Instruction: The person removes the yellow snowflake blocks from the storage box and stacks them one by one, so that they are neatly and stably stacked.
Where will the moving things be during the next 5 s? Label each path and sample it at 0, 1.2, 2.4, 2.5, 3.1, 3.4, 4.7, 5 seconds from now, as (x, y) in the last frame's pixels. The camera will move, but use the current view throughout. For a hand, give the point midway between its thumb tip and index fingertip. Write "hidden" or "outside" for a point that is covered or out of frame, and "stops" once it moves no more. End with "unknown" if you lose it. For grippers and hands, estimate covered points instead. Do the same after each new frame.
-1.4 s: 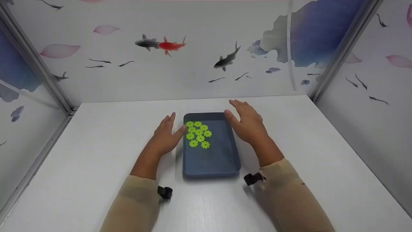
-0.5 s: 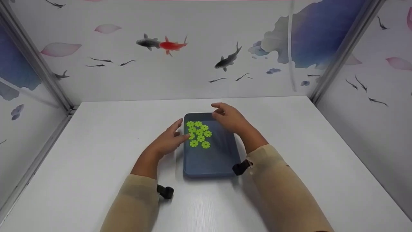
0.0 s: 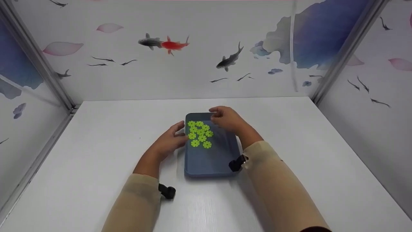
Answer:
yellow snowflake block: (209, 133) (209, 133) (209, 133) (209, 133) (207, 131) (206, 128) (233, 120) (242, 121)
right hand: (213, 116) (212, 129) (213, 132) (213, 132) (212, 128) (210, 126) (239, 118) (247, 120)

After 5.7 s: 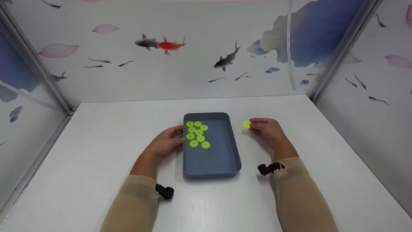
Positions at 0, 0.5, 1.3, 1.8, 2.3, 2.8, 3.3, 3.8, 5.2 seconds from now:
right hand: (252, 123) (253, 126) (253, 128) (253, 127) (254, 126) (245, 119) (230, 115) (211, 114) (208, 125)

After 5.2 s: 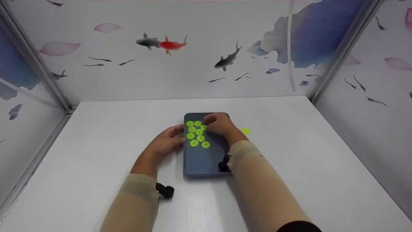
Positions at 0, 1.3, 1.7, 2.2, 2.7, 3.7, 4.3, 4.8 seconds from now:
yellow snowflake block: (203, 128) (207, 124) (205, 124) (203, 123) (207, 112) (243, 114) (248, 121) (249, 123)
right hand: (209, 125) (210, 123) (210, 121) (208, 119) (212, 109) (249, 112) (254, 119) (255, 121)

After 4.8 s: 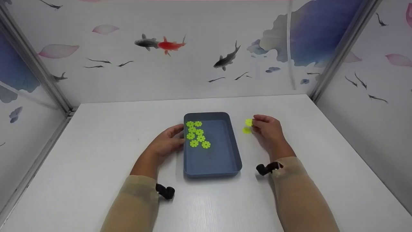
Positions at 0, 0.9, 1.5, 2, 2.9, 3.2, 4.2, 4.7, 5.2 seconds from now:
right hand: (256, 120) (252, 126) (253, 126) (253, 126) (237, 116) (228, 116) (206, 127) (209, 138) (209, 142)

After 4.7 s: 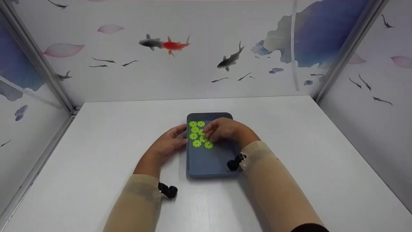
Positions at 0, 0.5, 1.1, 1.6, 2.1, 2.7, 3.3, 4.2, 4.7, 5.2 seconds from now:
yellow snowflake block: (209, 145) (208, 145) (209, 146) (209, 145) (209, 143) (205, 130) (223, 122) (249, 125) (250, 129) (250, 130)
right hand: (211, 138) (212, 142) (212, 144) (212, 142) (212, 139) (210, 126) (230, 117) (256, 121) (257, 125) (257, 126)

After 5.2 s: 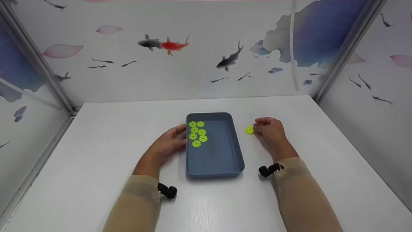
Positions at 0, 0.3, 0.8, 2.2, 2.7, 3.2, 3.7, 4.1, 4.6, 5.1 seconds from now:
right hand: (257, 126) (256, 126) (256, 127) (246, 115) (224, 112) (210, 106) (206, 113) (206, 119) (206, 122) (206, 123)

